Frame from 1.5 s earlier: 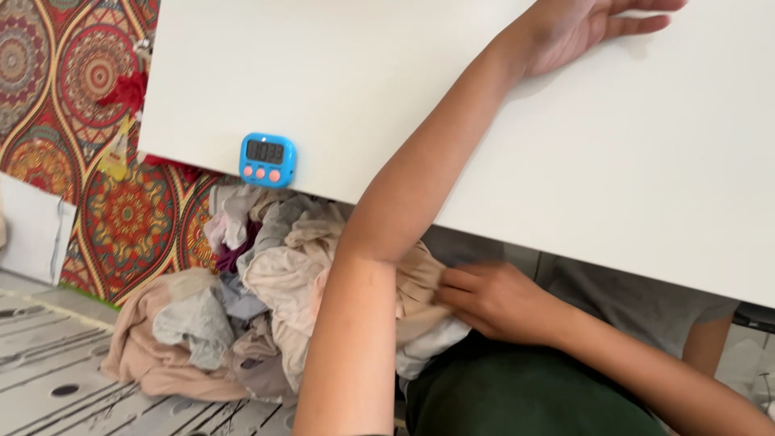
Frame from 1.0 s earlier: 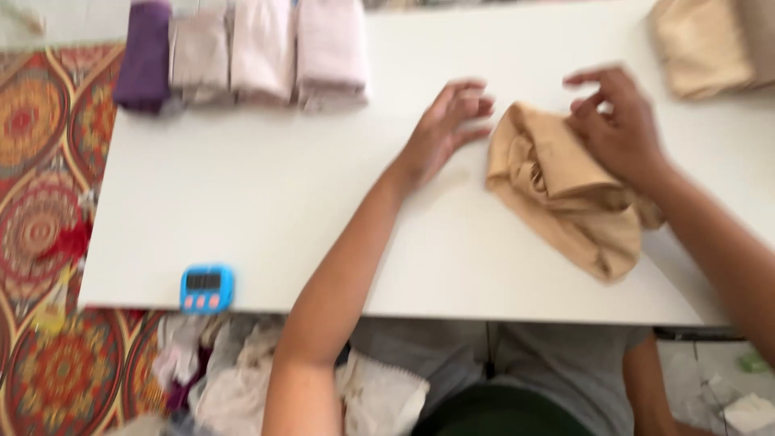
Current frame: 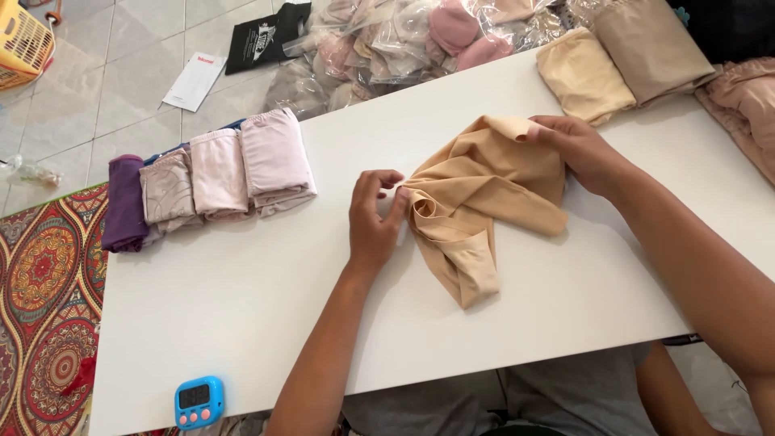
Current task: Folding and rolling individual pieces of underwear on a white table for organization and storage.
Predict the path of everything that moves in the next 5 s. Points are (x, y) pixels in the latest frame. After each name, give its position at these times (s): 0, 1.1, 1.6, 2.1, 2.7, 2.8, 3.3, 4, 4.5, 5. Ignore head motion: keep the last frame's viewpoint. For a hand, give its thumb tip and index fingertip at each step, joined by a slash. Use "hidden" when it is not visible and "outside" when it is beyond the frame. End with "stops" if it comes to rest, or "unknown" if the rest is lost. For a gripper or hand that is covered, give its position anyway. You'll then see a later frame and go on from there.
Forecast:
beige seamless underwear: (482, 200) (423, 208) (439, 185) (416, 8) (500, 278) (503, 286) (519, 261) (486, 256) (473, 254) (465, 253)
left hand: (406, 187)/(401, 180) (301, 178)/(313, 177) (355, 153)/(354, 152) (271, 75)/(277, 66) (431, 405)/(433, 410) (442, 430)/(448, 435) outside/(471, 430) (400, 364)/(399, 343) (382, 353)/(374, 347) (343, 214)/(335, 210)
right hand: (530, 136)/(519, 134) (511, 151)/(512, 148) (522, 93)/(523, 101) outside (656, 343)/(643, 353) (665, 362)/(645, 375) (736, 271)/(728, 285) (393, 170)/(385, 158) (556, 197)/(538, 181) (476, 165)/(476, 137)

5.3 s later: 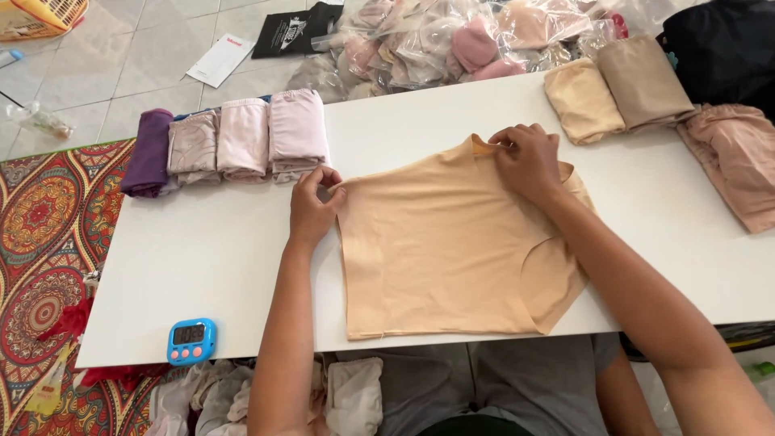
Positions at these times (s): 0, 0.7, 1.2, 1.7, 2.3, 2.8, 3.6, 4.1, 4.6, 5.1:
beige seamless underwear: (454, 245) (463, 260) (462, 262) (462, 254) (456, 256) (460, 258) (459, 260) (461, 255) (462, 251) (463, 234)
left hand: (343, 192)/(338, 187) (357, 205)/(346, 196) (358, 214)/(353, 194) (345, 192)/(345, 184) (345, 193)/(343, 181) (346, 244)/(346, 232) (358, 215)/(353, 213) (354, 211)/(348, 209) (357, 326)/(355, 321) (359, 254)/(340, 220)
right hand: (493, 152)/(493, 147) (553, 178)/(545, 177) (561, 202)/(544, 189) (578, 172)/(560, 178) (496, 232)/(494, 218) (504, 217)/(512, 220) (521, 183)/(522, 177) (515, 348)/(507, 319) (530, 297)/(517, 291) (513, 226)/(510, 211)

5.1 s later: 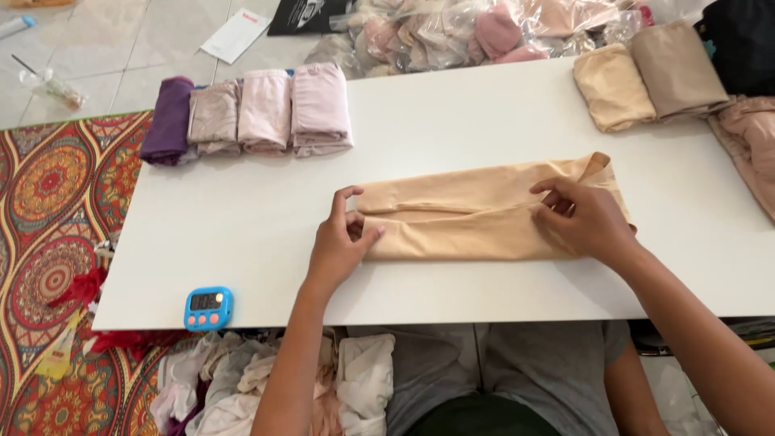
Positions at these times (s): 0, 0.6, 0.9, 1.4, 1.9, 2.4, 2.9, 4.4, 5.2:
beige seamless underwear: (484, 216) (487, 210) (491, 210) (491, 210) (491, 210) (491, 210) (496, 222) (461, 207) (455, 203)
left hand: (381, 229)/(363, 194) (380, 219)/(381, 215) (386, 225)/(380, 203) (397, 229)/(396, 188) (397, 227)/(392, 182) (398, 232)/(386, 178) (393, 230)/(382, 176) (374, 212)/(373, 189) (370, 211)/(372, 192)
right hand: (538, 210)/(534, 194) (625, 230)/(628, 217) (663, 251)/(678, 233) (658, 248)/(679, 218) (659, 245)/(680, 217) (545, 197)/(552, 149) (619, 188)/(625, 196) (557, 202)/(570, 209) (552, 182)/(554, 178)

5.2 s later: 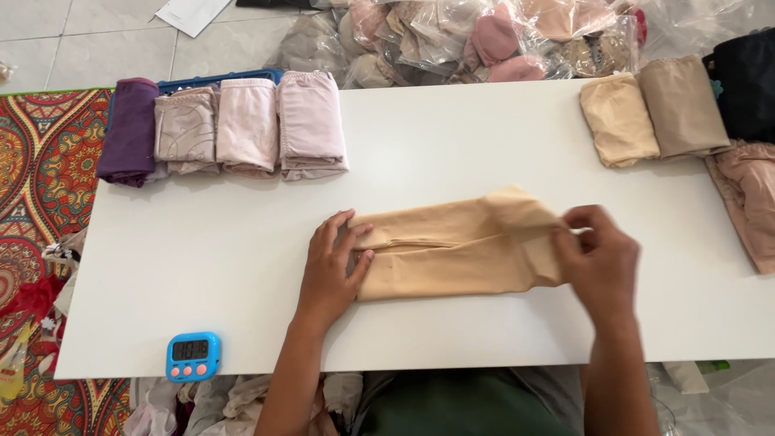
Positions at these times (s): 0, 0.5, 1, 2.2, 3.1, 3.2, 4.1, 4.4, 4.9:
beige seamless underwear: (460, 248) (454, 247) (479, 242) (523, 254) (519, 255) (520, 251) (542, 289) (541, 288) outside
left hand: (369, 252)/(370, 229) (364, 239)/(345, 214) (372, 248)/(366, 229) (471, 252)/(481, 199) (477, 269)/(462, 264) (480, 259)/(464, 256) (507, 271)/(500, 246) (507, 258)/(502, 245) (501, 243)/(501, 233)
right hand: (560, 231)/(563, 226) (524, 258)/(527, 222) (457, 300)/(455, 268) (466, 325)/(481, 297) (542, 285)/(561, 254) (542, 269)/(559, 242) (564, 263)/(565, 253) (577, 272)/(563, 252) outside

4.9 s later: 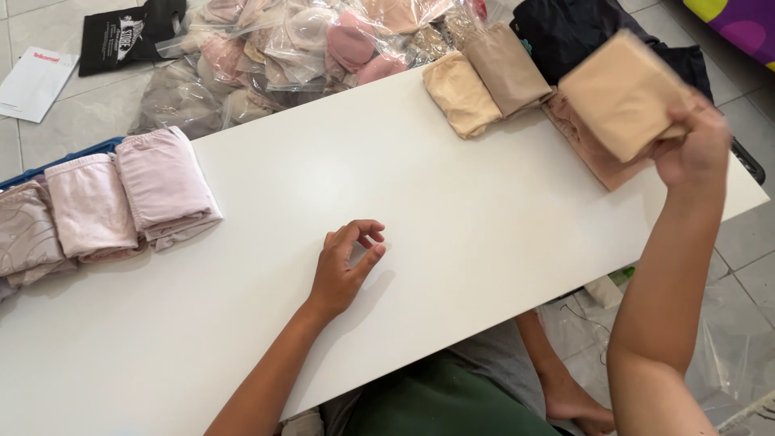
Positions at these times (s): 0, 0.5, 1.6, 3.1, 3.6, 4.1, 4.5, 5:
beige seamless underwear: (624, 94) (584, 85) (438, 95) (414, 112) stops
left hand: (381, 246)/(382, 235) (383, 246)/(385, 236) (386, 251)/(383, 234) (366, 249)/(370, 228) outside outside outside outside
right hand: (669, 115)/(674, 92) (626, 92)/(624, 68) (469, 90)/(478, 80) (416, 133)/(416, 86) unknown

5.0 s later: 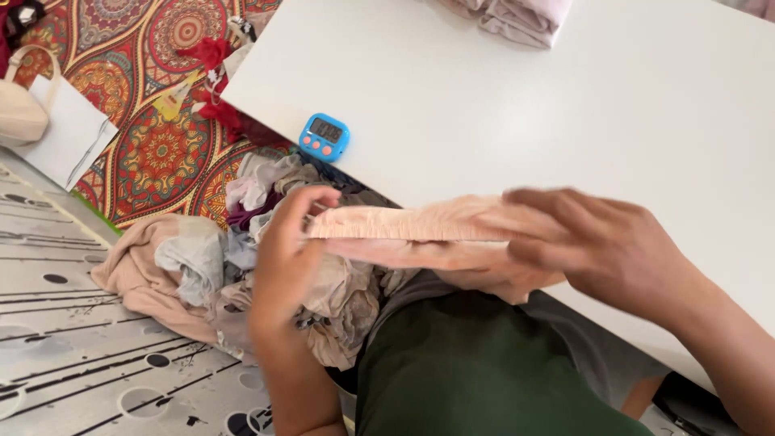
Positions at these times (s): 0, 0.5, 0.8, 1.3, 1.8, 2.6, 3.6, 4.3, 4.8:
peach underwear with elastic waistband: (442, 240) (452, 261) (507, 267) (548, 266) (443, 276) (493, 260) (748, 78) (612, 204) (612, 204)
left hand: (316, 242)/(338, 197) (304, 222)/(319, 234) (313, 252)/(312, 253) (414, 246)/(414, 227) (290, 247)/(298, 256) (295, 223)/(309, 231) (591, 77)/(589, 75) (675, 103)/(712, 65) (661, 110)/(678, 63)
right hand: (563, 229)/(516, 233) (656, 255)/(607, 272) (719, 253)/(692, 270) outside/(769, 261) (659, 259)/(644, 261) (705, 266)/(717, 181) unknown

